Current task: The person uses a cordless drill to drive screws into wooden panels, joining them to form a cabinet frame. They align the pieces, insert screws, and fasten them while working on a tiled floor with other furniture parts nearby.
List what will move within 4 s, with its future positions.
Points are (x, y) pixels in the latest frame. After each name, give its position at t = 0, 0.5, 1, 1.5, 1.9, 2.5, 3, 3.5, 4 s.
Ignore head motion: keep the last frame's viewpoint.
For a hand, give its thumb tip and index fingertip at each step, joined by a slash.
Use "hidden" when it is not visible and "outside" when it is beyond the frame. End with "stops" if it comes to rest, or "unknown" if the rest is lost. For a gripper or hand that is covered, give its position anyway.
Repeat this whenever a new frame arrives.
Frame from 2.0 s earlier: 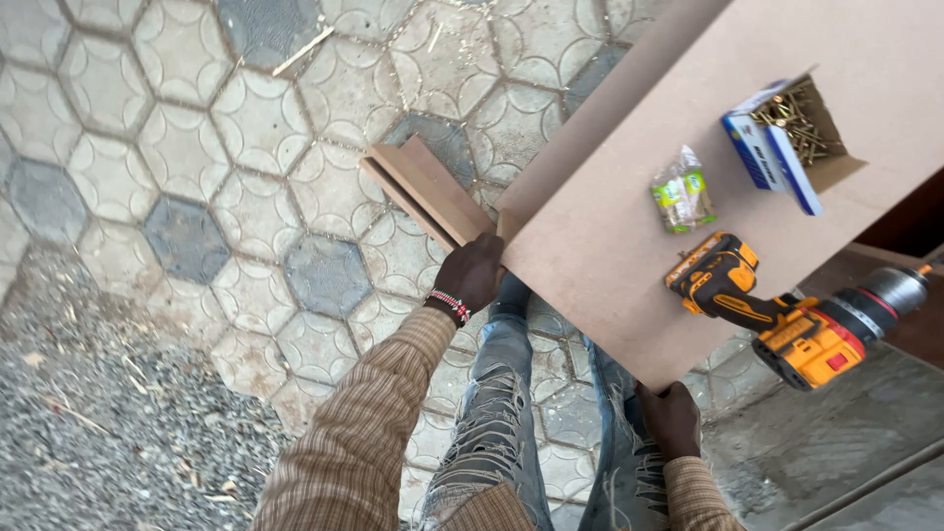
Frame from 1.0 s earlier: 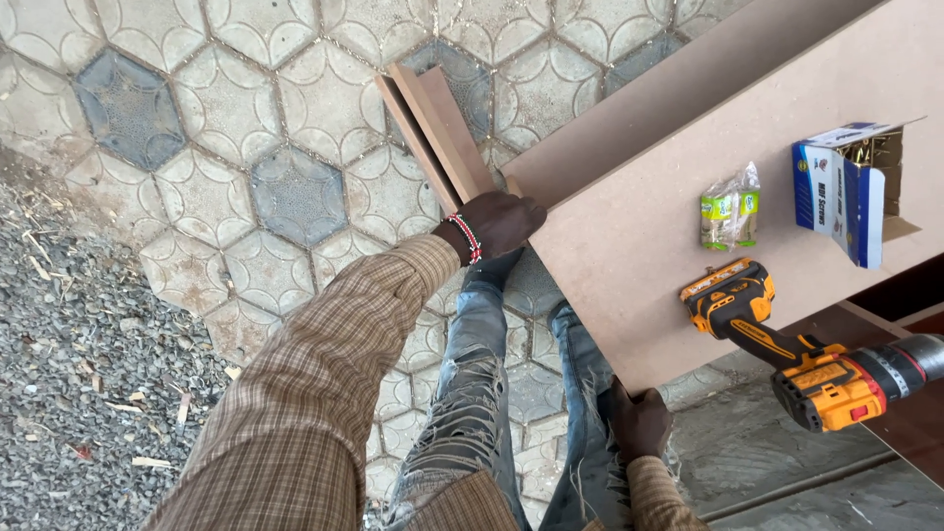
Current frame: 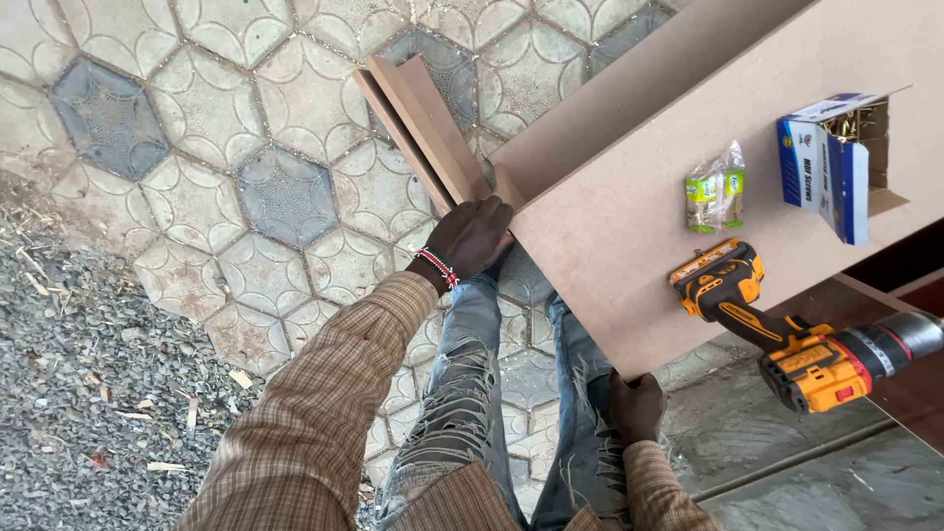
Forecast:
orange and black cordless drill: (789, 344) (789, 344) (848, 345) (693, 333) (650, 340) (622, 311) (628, 318) (624, 313) (617, 319)
brass screw: hidden hidden (575, 269) (576, 282) (523, 274) hidden hidden hidden hidden
left hand: (515, 236)/(503, 223) (524, 242)/(514, 217) (578, 276)/(590, 267) (550, 264)/(558, 265) (534, 259)/(545, 272) (525, 240)/(532, 237) (528, 250)/(540, 240) (522, 250)/(536, 239) (529, 252)/(530, 249)
right hand: (614, 371)/(621, 386) (679, 327)/(752, 340) (804, 355)/(778, 346) (679, 374)/(653, 352) (631, 373)/(632, 333) (603, 349)/(606, 348) (610, 355)/(615, 351) (610, 349)/(615, 342) (604, 351)/(611, 341)

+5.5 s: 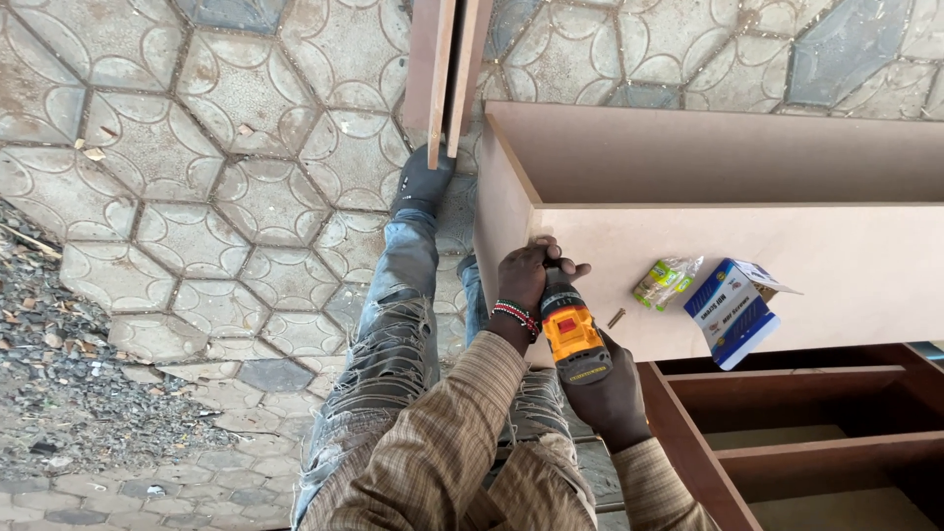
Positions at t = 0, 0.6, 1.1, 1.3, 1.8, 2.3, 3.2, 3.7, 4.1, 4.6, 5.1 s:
orange and black cordless drill: (571, 330) (574, 324) (576, 321) (578, 320) (580, 315) (581, 313) (580, 312) (571, 345) (662, 452) (639, 443) (588, 400)
brass screw: (599, 324) (599, 324) (599, 324) (599, 324) (599, 324) (599, 324) (599, 324) (599, 324) (588, 327) (574, 330) (549, 347)
left hand: (547, 248)/(549, 244) (629, 334)/(609, 338) (635, 308)/(606, 332) (630, 305)/(606, 329) (627, 299)/(608, 324) (621, 292)/(609, 319) (607, 288)/(607, 311) (591, 294)/(607, 308) (617, 348)/(632, 343) (586, 335)/(580, 324) (542, 336)/(548, 335)
right hand: (560, 354)/(572, 346) (555, 363)/(571, 347) (565, 349)/(582, 339) (569, 349)/(577, 341) (565, 349)/(578, 342) (565, 349)/(578, 338) (566, 340)/(577, 322) (576, 378)/(579, 340) (663, 470)/(663, 435) (635, 459)/(633, 439) (578, 419)/(581, 406)

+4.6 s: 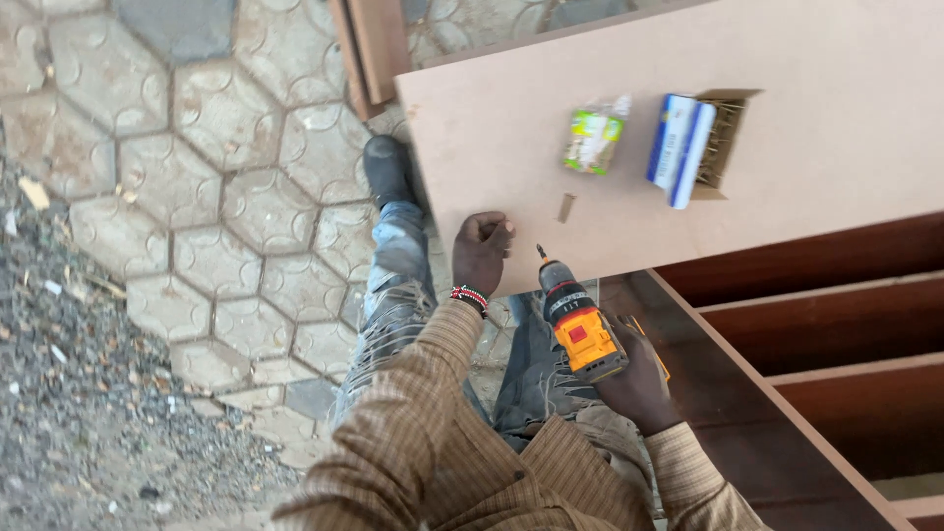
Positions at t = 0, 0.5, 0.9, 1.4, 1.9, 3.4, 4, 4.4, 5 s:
orange and black cordless drill: (583, 332) (537, 310) (537, 304) (493, 300) (517, 279) (521, 274) (493, 265) (479, 251) (477, 254)
brass screw: (501, 229) (428, 229) (408, 220) (423, 222) hidden hidden hidden (401, 189) (401, 189)
left hand: (507, 225)/(503, 218) (425, 211)/(434, 211) (408, 201)/(416, 206) (432, 209)/(431, 214) (448, 196)/(461, 183) (447, 192)/(457, 187) (445, 188)/(451, 185) (438, 271)/(450, 292) (448, 283)/(457, 282)
right hand: (578, 351)/(577, 330) (529, 335)/(530, 319) (525, 332)/(504, 315) (489, 332)/(503, 272) (514, 319)/(520, 299) (524, 309)/(522, 301) (488, 299)/(495, 283) (470, 284)/(485, 269) (474, 279)/(483, 270)

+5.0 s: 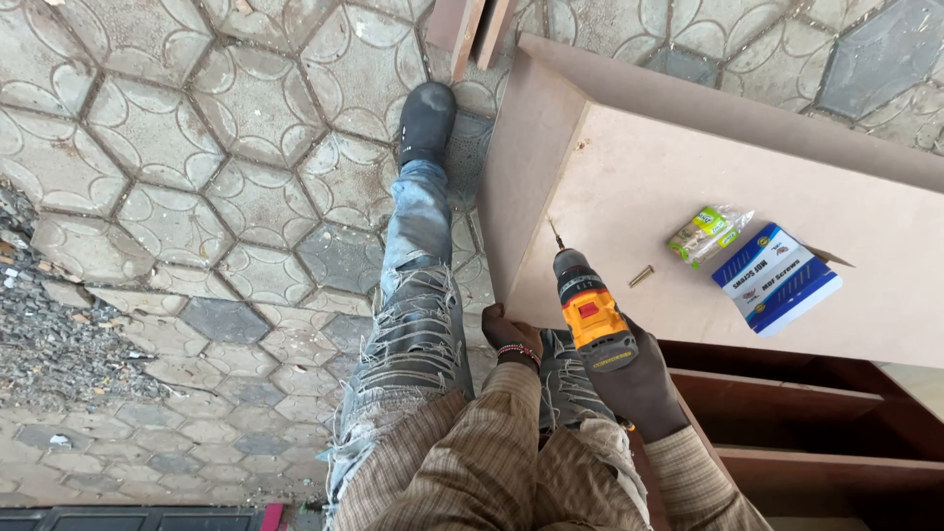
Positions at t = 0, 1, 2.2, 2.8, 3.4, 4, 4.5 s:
orange and black cordless drill: (593, 316) (595, 308) (579, 305) (576, 304) (589, 302) (594, 296) (589, 292)
left hand: (501, 298)/(503, 296) (503, 298)/(503, 301) (499, 297)/(499, 298) (499, 301)/(500, 297) (602, 268)/(614, 261) (635, 267)/(618, 286) (633, 264)/(612, 285)
right hand: (588, 341)/(591, 331) (586, 346)/(593, 332) (577, 330)/(583, 308) (578, 324)/(582, 303) (581, 325)/(588, 306) (585, 329)/(590, 314) (580, 321)/(587, 312)

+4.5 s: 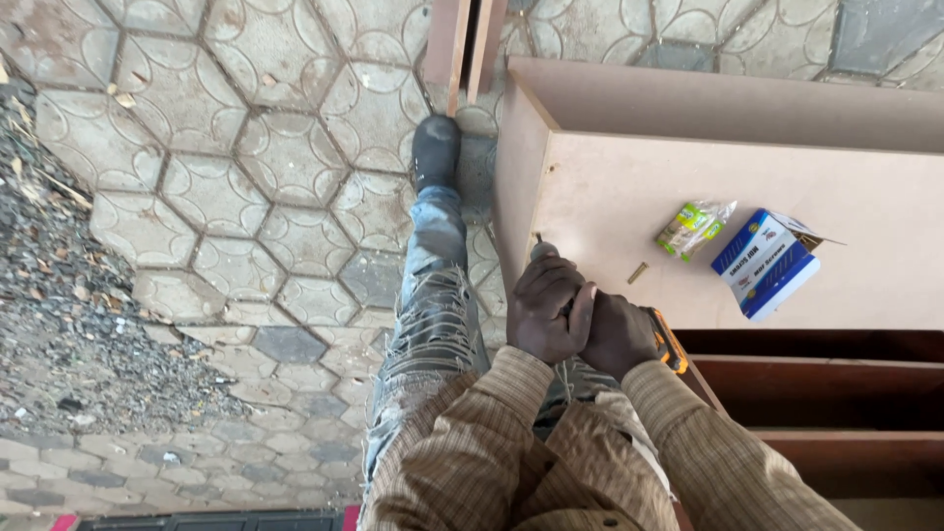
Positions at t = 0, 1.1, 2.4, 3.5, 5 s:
orange and black cordless drill: (575, 302) (688, 397) (600, 419) (559, 403) (550, 399)
brass screw: (637, 273) (650, 280) (554, 350) hidden hidden
left hand: (596, 280)/(585, 298) (642, 278)/(656, 274) (550, 338)/(552, 337) (533, 314)/(545, 304) (530, 313)/(541, 311)
right hand: (577, 326)/(586, 317) (688, 412)/(683, 390) (589, 438)/(594, 400) (557, 421)/(569, 393) (543, 415)/(564, 395)

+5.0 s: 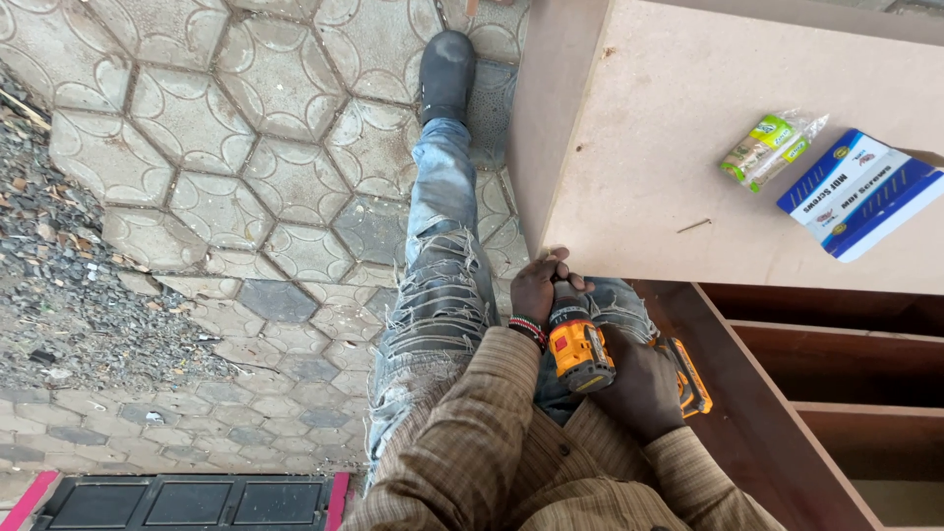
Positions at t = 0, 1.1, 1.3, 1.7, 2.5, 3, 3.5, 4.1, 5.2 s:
orange and black cordless drill: (581, 350) (584, 350) (579, 351) (577, 345) (580, 331) (584, 332) (585, 331) (594, 331) (621, 326)
left hand: (555, 255)/(568, 253) (540, 239)/(559, 244) (539, 241)/(552, 247) (538, 241)/(546, 243) (547, 250)/(545, 241) (602, 309)/(600, 295) (619, 322)/(606, 325) (611, 307)/(611, 316) (623, 305)/(629, 310)
right hand: (573, 367)/(596, 346) (564, 374)/(598, 328) (562, 370)/(594, 333) (565, 369)/(593, 333) (568, 348)/(595, 332) (578, 345)/(600, 337) (582, 355)/(597, 327) (586, 344)/(595, 321) (602, 327)/(606, 322)

